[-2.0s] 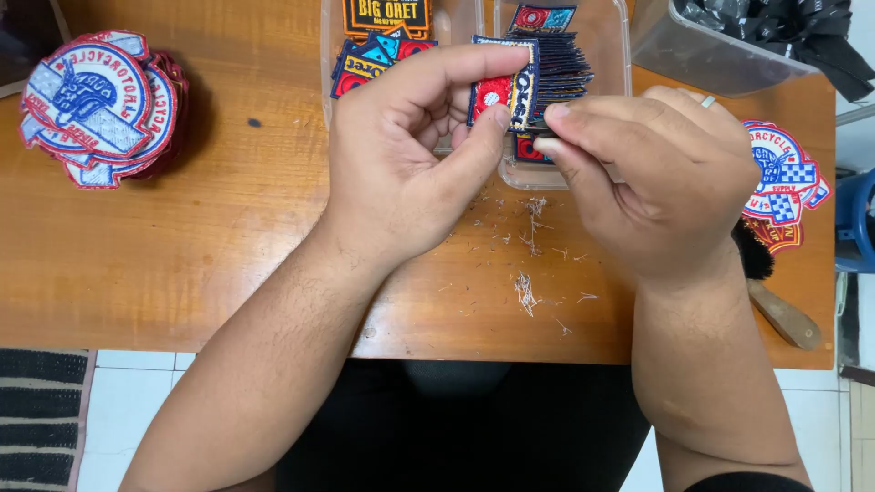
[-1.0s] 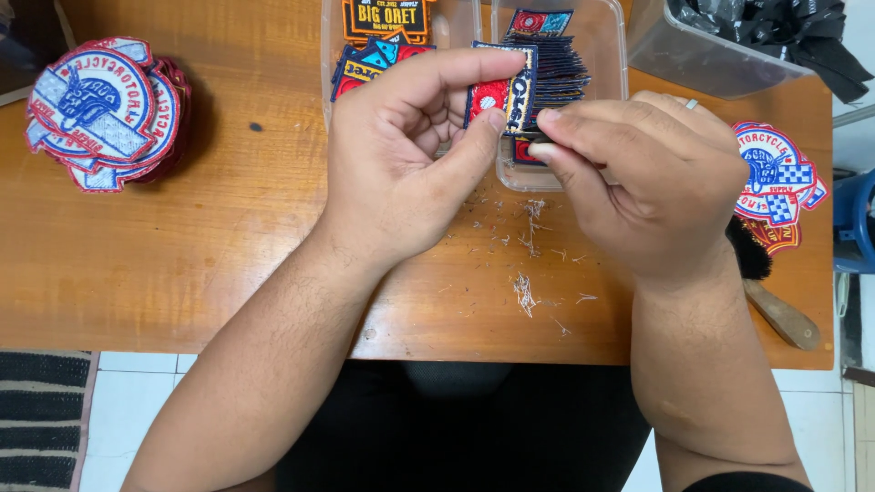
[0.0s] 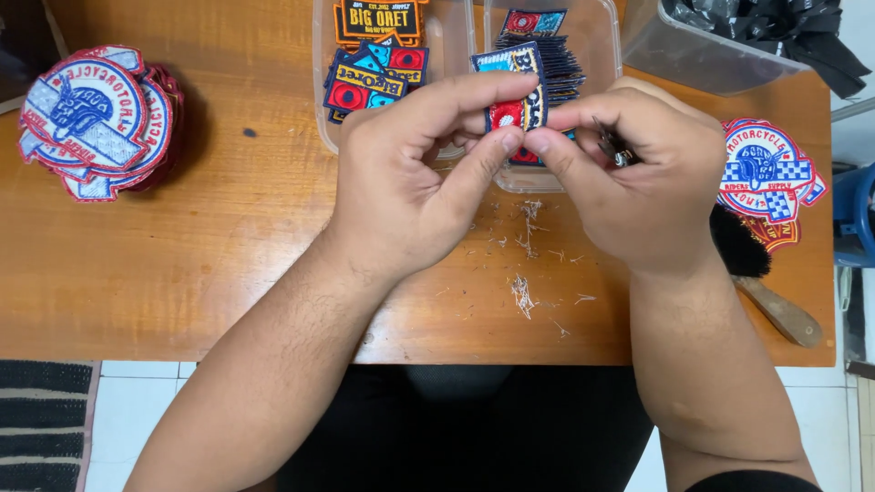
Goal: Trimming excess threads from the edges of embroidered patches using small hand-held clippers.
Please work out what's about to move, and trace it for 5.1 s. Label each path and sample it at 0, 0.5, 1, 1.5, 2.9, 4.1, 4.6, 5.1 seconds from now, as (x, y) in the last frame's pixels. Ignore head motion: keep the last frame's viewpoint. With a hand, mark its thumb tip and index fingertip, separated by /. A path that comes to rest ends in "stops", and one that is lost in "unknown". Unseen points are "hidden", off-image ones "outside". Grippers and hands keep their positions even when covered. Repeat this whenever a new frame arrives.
small black thread clippers: (612, 145) (606, 165) (621, 146) (579, 130) (598, 124) (549, 131) (543, 130) (541, 129)
left hand: (516, 130)/(523, 82) (503, 117)/(514, 71) (508, 127)/(533, 84) (513, 129)/(521, 73) (496, 116)/(501, 49) (503, 131)/(525, 90) stops
right hand: (529, 127)/(552, 124) (532, 148)/(577, 179) (545, 131)/(562, 139) (546, 140)/(561, 74) (572, 128)/(579, 80) (529, 134)/(546, 117) stops

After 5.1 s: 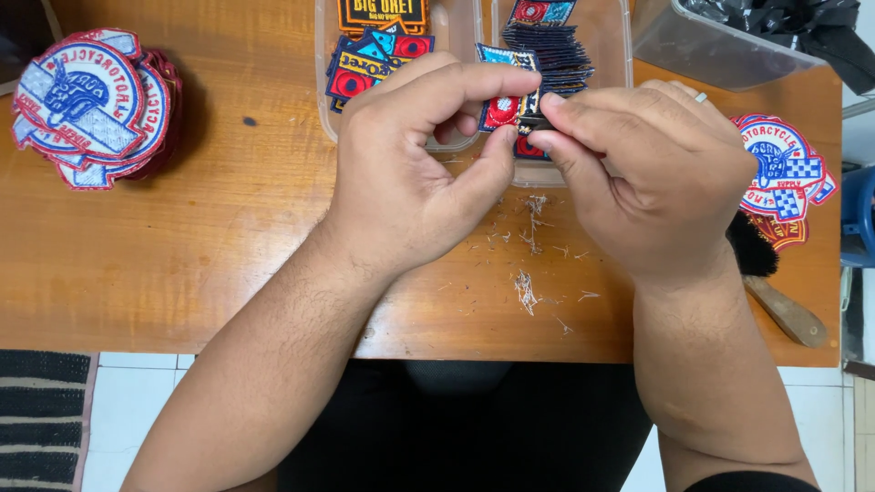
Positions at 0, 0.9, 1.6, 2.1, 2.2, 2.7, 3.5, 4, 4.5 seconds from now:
small black thread clippers: (550, 122) (554, 122) (558, 120) (571, 122) (571, 123) (569, 122) (586, 127) (567, 117) (563, 119)
left hand: (509, 125)/(533, 83) (508, 123)/(530, 80) (509, 124)/(529, 78) (507, 120)/(526, 69) stops
right hand: (539, 120)/(549, 112) (539, 121)/(555, 112) (537, 120)/(560, 105) (539, 125)/(562, 93) (539, 125)/(563, 96) (539, 124)/(562, 91) (547, 125)/(556, 85) (542, 118)/(560, 96) (540, 120)/(558, 95)

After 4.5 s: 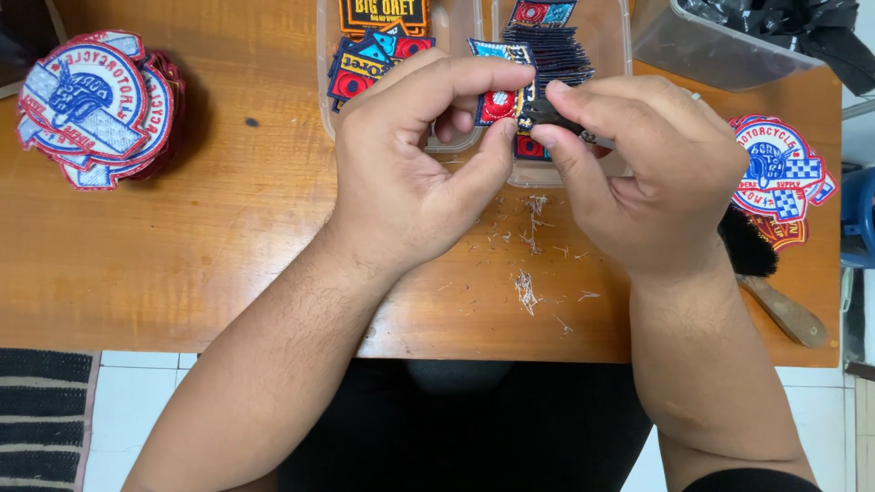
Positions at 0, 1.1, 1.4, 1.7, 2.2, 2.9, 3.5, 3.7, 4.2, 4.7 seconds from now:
navy, red and turquoise embroidered patch: (505, 86) (508, 93) (507, 87) (508, 89) (508, 91) (509, 87) (542, 114) (550, 114) (606, 83) (562, 124)
small black thread clippers: (563, 120) (570, 124) (582, 124) (565, 125) (564, 127) (577, 121) (642, 127) (649, 124) (716, 98) (661, 136)
left hand: (507, 117)/(523, 76) (509, 122)/(526, 74) (510, 116)/(522, 66) (507, 119)/(526, 71) (505, 120)/(527, 75) (507, 122)/(524, 79) (559, 157)/(527, 151) (553, 149)/(531, 142) (495, 94)/(501, 95) (555, 158)/(528, 128)
right hand: (540, 121)/(558, 97) (539, 125)/(559, 100) (548, 124)/(571, 96) (541, 127)/(560, 102) (535, 129)/(555, 103) (543, 127)/(565, 96) (569, 127)/(586, 119) (574, 118)/(591, 116) (655, 88)/(653, 87) (596, 121)/(608, 123)

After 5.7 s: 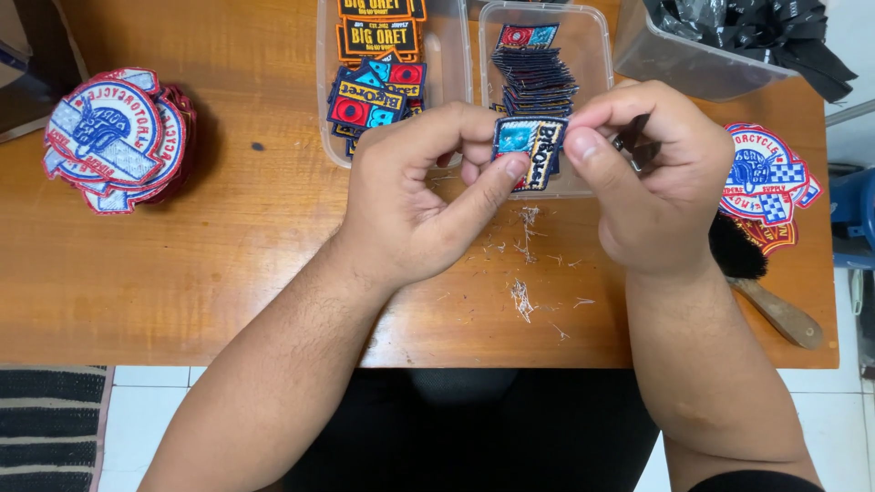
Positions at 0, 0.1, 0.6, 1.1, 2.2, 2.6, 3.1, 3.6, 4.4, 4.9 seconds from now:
navy, red and turquoise embroidered patch: (528, 150) (513, 133) (473, 87) (472, 89) (478, 95) (477, 93) (476, 92) (477, 97) stops
small black thread clippers: (632, 144) (634, 139) (532, 144) (532, 154) (540, 161) stops
left hand: (520, 158)/(506, 163) (506, 145)/(501, 136) (466, 113)/(455, 84) (467, 116)/(456, 82) (492, 136)/(477, 102) (490, 133)/(477, 106) (487, 134)/(475, 102) stops
right hand: (580, 128)/(578, 132) (582, 123)/(571, 127) (541, 154)/(507, 140) (523, 162)/(493, 146) (516, 162)/(501, 161) (515, 159)/(498, 151) (516, 159)/(501, 153) (514, 164)/(498, 161) stops

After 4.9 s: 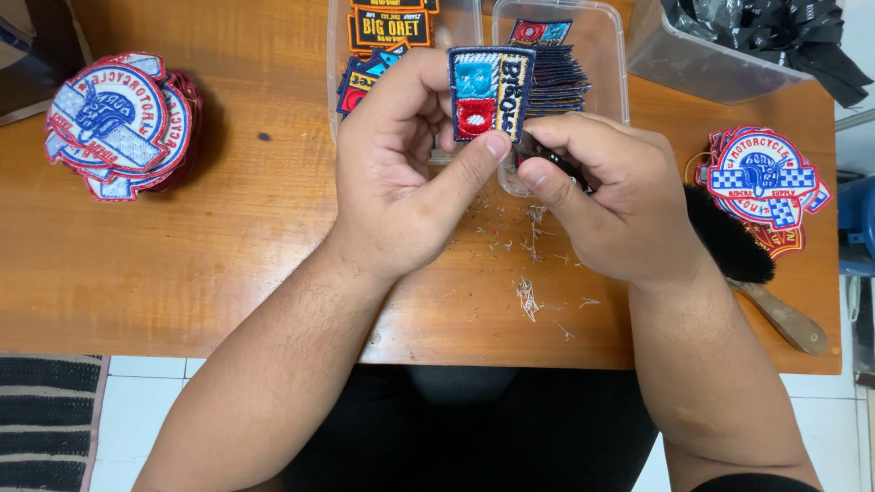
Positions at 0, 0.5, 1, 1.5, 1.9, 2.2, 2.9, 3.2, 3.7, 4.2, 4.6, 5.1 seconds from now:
left hand: (502, 133)/(489, 96) (502, 133)/(488, 98) (500, 135)/(490, 104) (497, 136)/(485, 114) (499, 135)/(486, 115) (498, 138)/(485, 118) (500, 136)/(488, 114) (501, 134)/(489, 112) (498, 134)/(493, 113) (498, 133)/(493, 113) (499, 133)/(497, 114) (496, 134)/(499, 119)

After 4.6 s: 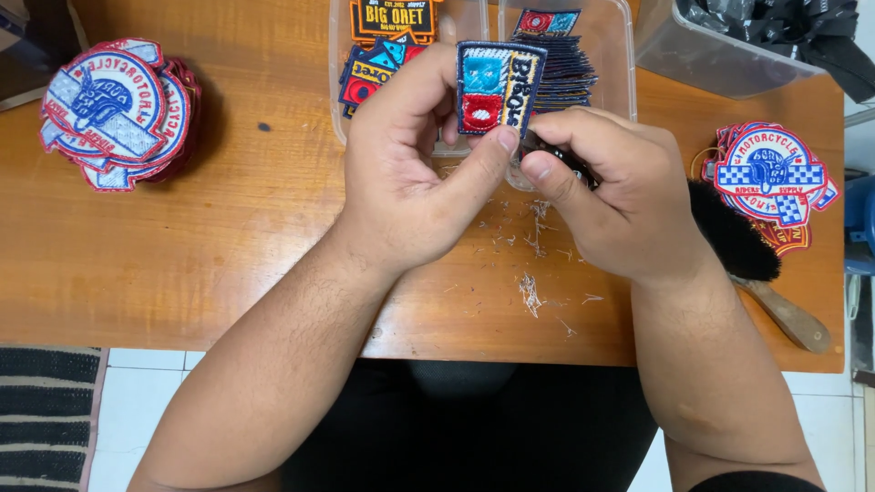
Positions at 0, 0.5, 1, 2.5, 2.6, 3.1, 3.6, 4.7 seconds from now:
navy, red and turquoise embroidered patch: (499, 90) (498, 92) (498, 92) (519, 94) (486, 61) (407, 67) hidden (361, 67)
small black thread clippers: (563, 157) (562, 158) (561, 157) (654, 133) (647, 126) (599, 103) (578, 129) (628, 110)
left hand: (506, 124)/(505, 105) (503, 125)/(507, 110) (502, 125)/(507, 112) (528, 115)/(513, 110) (496, 75)/(490, 68) (362, 90)/(411, 60) (410, 117)/(476, 84) (496, 115)/(528, 114)
right hand: (530, 156)/(518, 151) (530, 157)/(517, 150) (527, 157)/(516, 146) (589, 114)/(590, 86) (588, 106)/(586, 81) (570, 144)/(581, 106) (552, 177)/(591, 139) (569, 103)/(589, 108)

